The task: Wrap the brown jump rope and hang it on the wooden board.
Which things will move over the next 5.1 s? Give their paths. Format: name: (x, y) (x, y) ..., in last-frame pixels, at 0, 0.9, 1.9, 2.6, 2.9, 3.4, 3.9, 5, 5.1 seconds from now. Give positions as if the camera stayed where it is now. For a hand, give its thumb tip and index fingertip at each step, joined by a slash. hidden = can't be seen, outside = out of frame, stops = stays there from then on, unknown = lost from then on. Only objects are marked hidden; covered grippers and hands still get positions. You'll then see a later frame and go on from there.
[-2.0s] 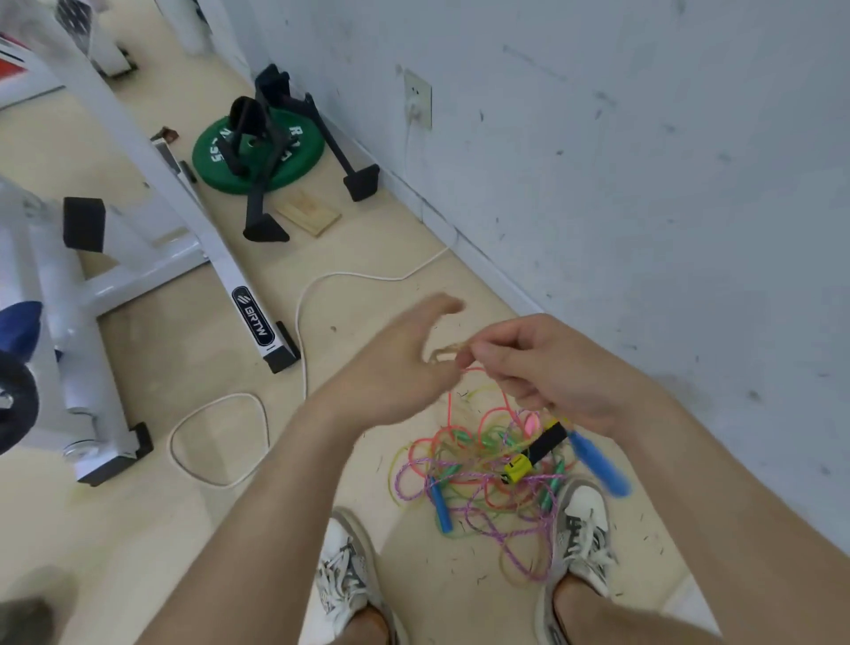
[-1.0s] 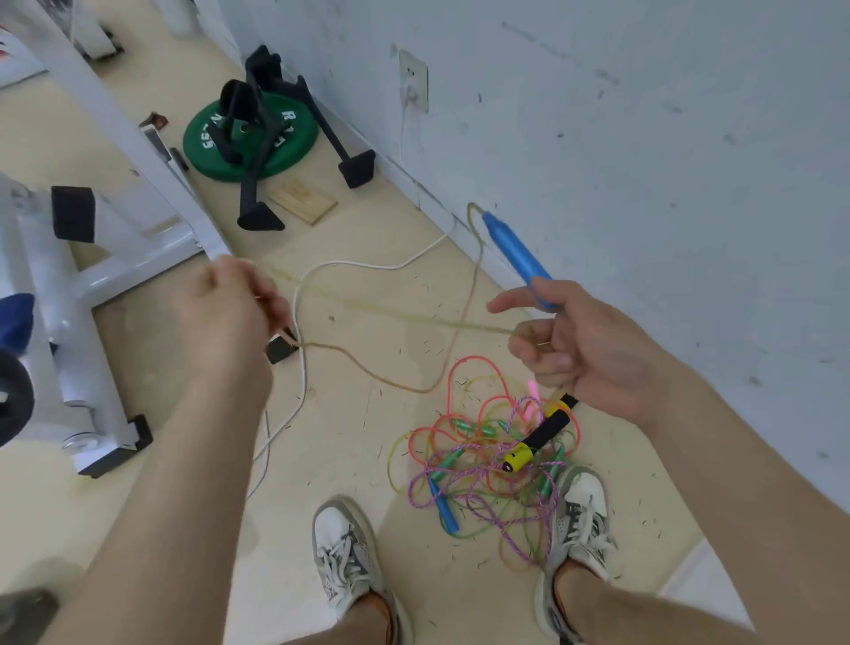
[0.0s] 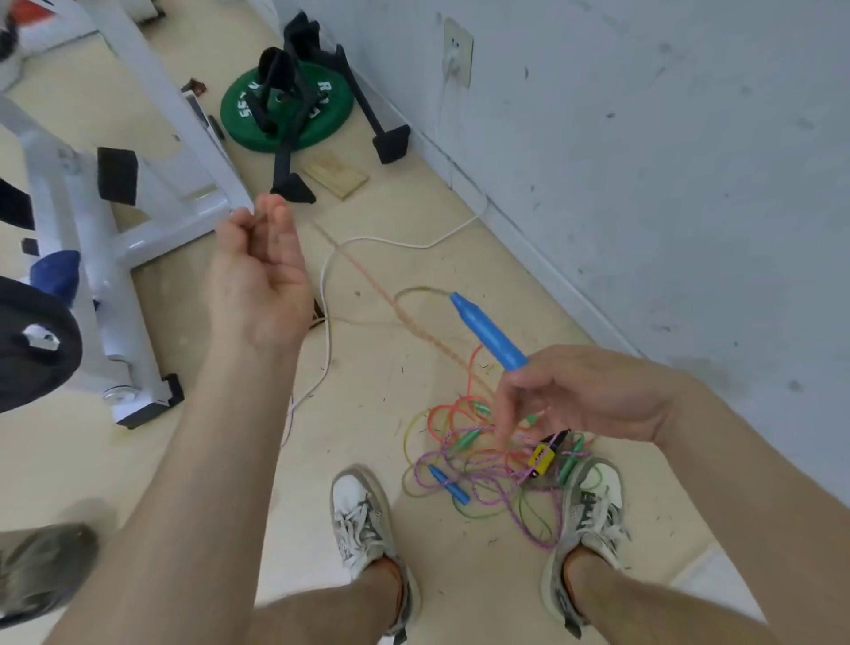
brown jump rope with blue handles: (438, 326) (441, 363) (518, 302) (510, 348) (474, 383) (475, 372) (471, 369) (525, 338) (514, 347)
left hand: (247, 212)/(260, 210) (247, 247)/(259, 239) (495, 347)/(460, 329) (466, 318)/(514, 358) (448, 299)/(478, 310) (433, 285)/(453, 310) (445, 310)/(457, 325) (478, 357)/(496, 346) (484, 366)/(499, 362)
right hand: (497, 382)/(498, 419) (497, 437)/(504, 473) (610, 239)/(591, 262) (568, 329)/(552, 347) (483, 425)/(479, 446) (467, 409)/(466, 393) (457, 388)/(483, 412) (512, 377)/(529, 375) (506, 384)/(525, 371)

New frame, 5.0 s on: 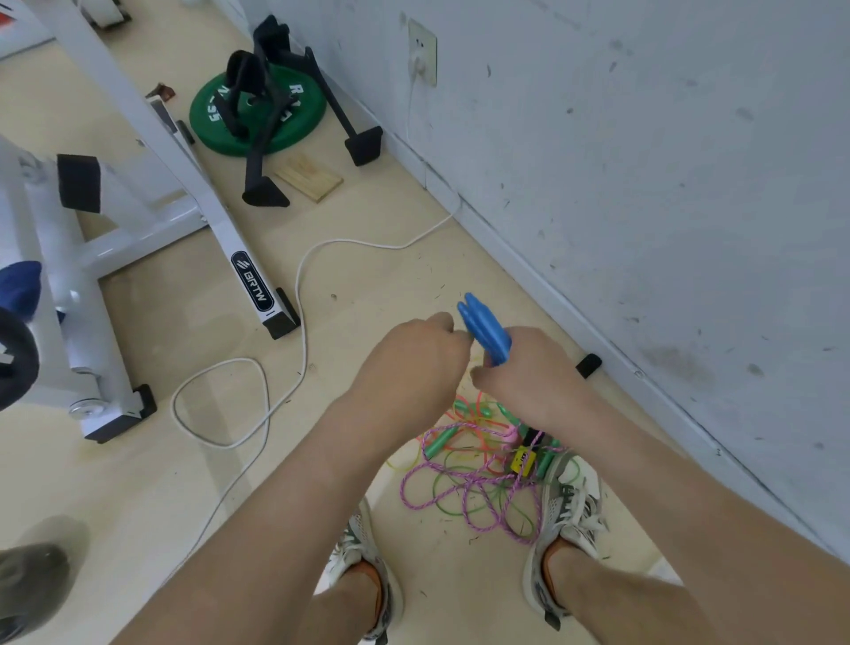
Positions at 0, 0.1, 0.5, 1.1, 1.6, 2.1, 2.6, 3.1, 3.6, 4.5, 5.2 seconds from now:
brown jump rope with blue handles: (485, 331) (475, 341) (477, 374) (442, 357) (521, 316) (480, 414) (470, 401) (493, 324) (505, 350) (492, 339) (518, 367)
left hand: (439, 352)/(458, 340) (444, 361)/(461, 357) (476, 363)/(480, 361) (429, 331)/(471, 332) (487, 345)/(477, 355) (486, 379)/(489, 382) (485, 375)/(460, 384) (457, 333)/(479, 344) (463, 375)/(461, 375) (471, 343)/(479, 372) (476, 392)/(490, 383)
right hand: (474, 370)/(490, 368) (469, 378)/(486, 364) (455, 372)/(467, 374) (428, 395)/(462, 402) (503, 335)/(541, 355) (475, 444)/(520, 432) (442, 457)/(496, 440) (475, 334)/(497, 369) (487, 374)/(523, 376) (486, 369)/(513, 393) (491, 310)/(526, 399)

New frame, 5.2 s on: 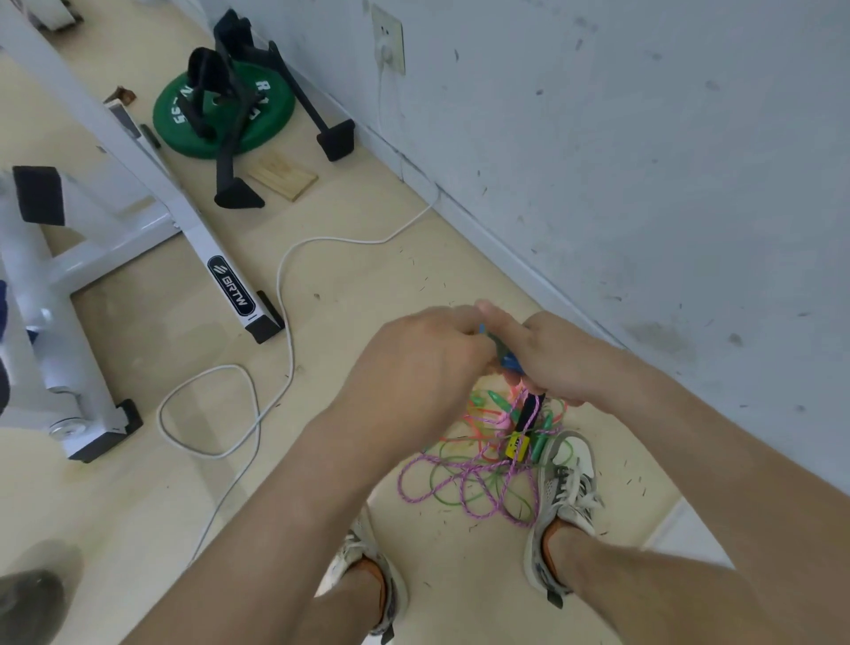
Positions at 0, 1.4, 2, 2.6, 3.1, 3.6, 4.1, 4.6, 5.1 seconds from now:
brown jump rope with blue handles: (502, 354) (498, 299) (500, 354) (485, 396) (503, 306) (492, 341) (484, 435) (494, 315) (495, 315)
left hand: (462, 381)/(475, 371) (474, 310)/(487, 340) (480, 401)/(456, 397) (498, 344)/(471, 399) (498, 337)/(497, 389) (526, 356)/(501, 376) (475, 409)/(474, 405) (450, 335)/(445, 359) (457, 420)/(458, 402)
right hand: (471, 298)/(512, 384) (523, 276)/(518, 307) (500, 292)/(517, 337) (461, 293)/(477, 354) (542, 267)/(536, 300) (501, 271)/(517, 334) (446, 344)/(506, 401) (499, 262)/(505, 317) (536, 258)/(537, 310)

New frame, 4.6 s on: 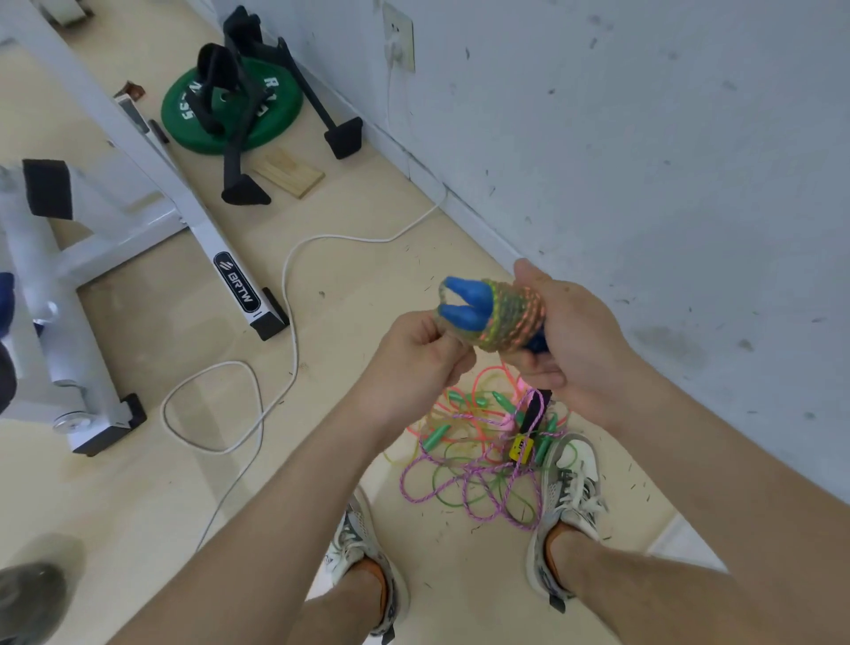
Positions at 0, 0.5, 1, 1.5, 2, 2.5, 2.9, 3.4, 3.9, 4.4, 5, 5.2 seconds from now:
brown jump rope with blue handles: (505, 317) (505, 316) (507, 320) (477, 387) (493, 318) (498, 335) (478, 374) (480, 385) (476, 353) (509, 316) (501, 331) (500, 340)
left hand: (459, 336)/(454, 360) (464, 422)/(466, 404) (459, 405)/(465, 391) (487, 378)/(471, 369) (458, 341)/(461, 365) (453, 405)/(454, 401) (474, 374)/(472, 359) (481, 385)/(475, 377) (436, 341)/(462, 334) (441, 339)/(457, 294) (464, 389)/(487, 372) (497, 364)/(475, 359)
right hand: (511, 263)/(516, 318) (547, 259)/(548, 312) (535, 299)/(533, 323) (489, 328)/(496, 345) (505, 303)/(505, 324) (527, 296)/(525, 324) (481, 334)/(485, 348) (436, 401)/(467, 397) (465, 323)/(444, 318) (506, 280)/(478, 322) (495, 298)/(475, 333) (487, 305)/(474, 347)

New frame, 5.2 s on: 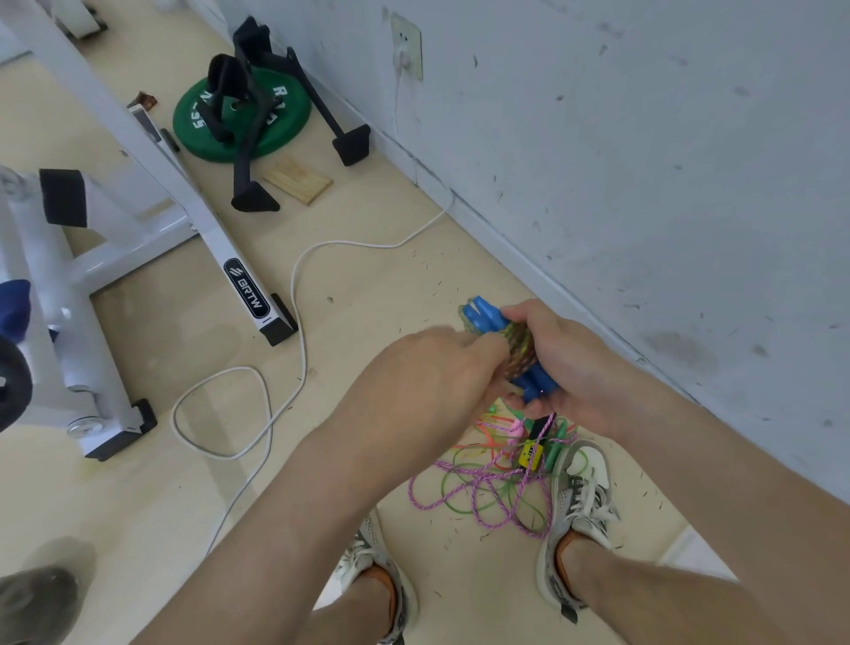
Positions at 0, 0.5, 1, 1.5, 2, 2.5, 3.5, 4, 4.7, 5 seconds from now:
brown jump rope with blue handles: (513, 347) (509, 330) (501, 339) (463, 334) (475, 343) (469, 358) (455, 353) (460, 342) (482, 362) (487, 377)
left hand: (510, 372)/(488, 366) (411, 291)/(421, 286) (467, 354)/(449, 339) (459, 306)/(443, 325) (388, 268)/(402, 271) (457, 303)/(456, 314) (436, 310)/(441, 299) (431, 321)/(447, 332) (476, 317)/(471, 334) (471, 323)/(475, 340)
right hand: (499, 312)/(486, 354) (501, 296)/(473, 331) (495, 303)/(468, 344) (477, 303)/(462, 305) (479, 302)/(447, 338) (472, 317)/(455, 330) (451, 327)/(455, 335) (449, 336)/(459, 332) (451, 334)/(456, 338) (454, 327)/(454, 343)

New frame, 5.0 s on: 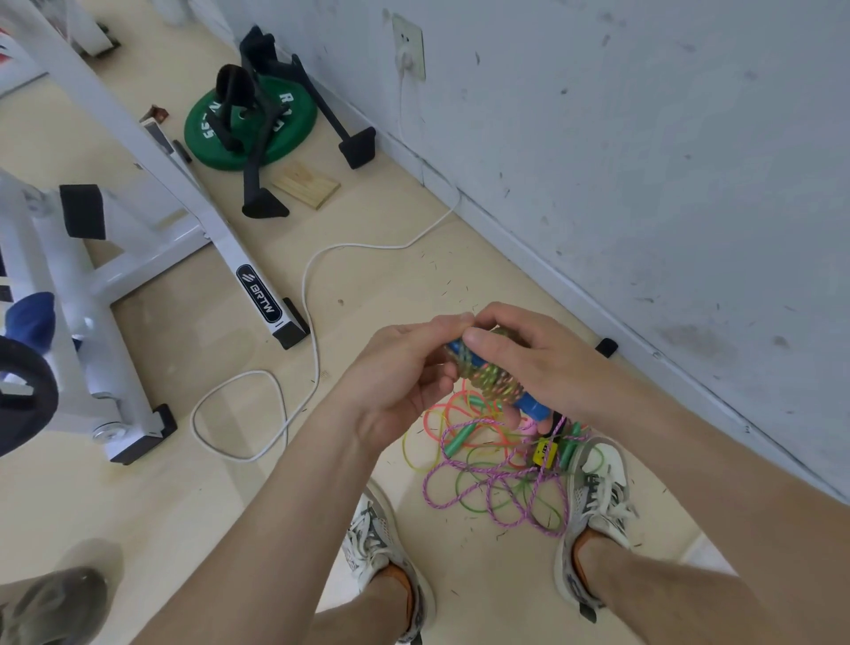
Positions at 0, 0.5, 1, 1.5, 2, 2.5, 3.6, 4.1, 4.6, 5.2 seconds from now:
brown jump rope with blue handles: (494, 376) (493, 358) (494, 358) (504, 351) (511, 338) (519, 346) (497, 326) (561, 375) (493, 352) (532, 360)
left hand: (477, 322)/(481, 339) (462, 322)/(465, 329) (457, 338)/(467, 337) (469, 313)/(477, 315) (477, 313)/(484, 306) (469, 306)/(470, 320) (465, 325)/(451, 361) (457, 368)/(435, 405) (464, 336)/(460, 360) (468, 301)/(425, 316)
right hand: (460, 327)/(461, 343) (462, 330)/(465, 339) (459, 340)/(467, 345) (486, 293)/(438, 340) (492, 279)/(467, 329) (510, 263)/(467, 331) (469, 348)/(456, 313) (529, 346)/(494, 385) (480, 365)/(444, 333) (495, 338)/(473, 342)

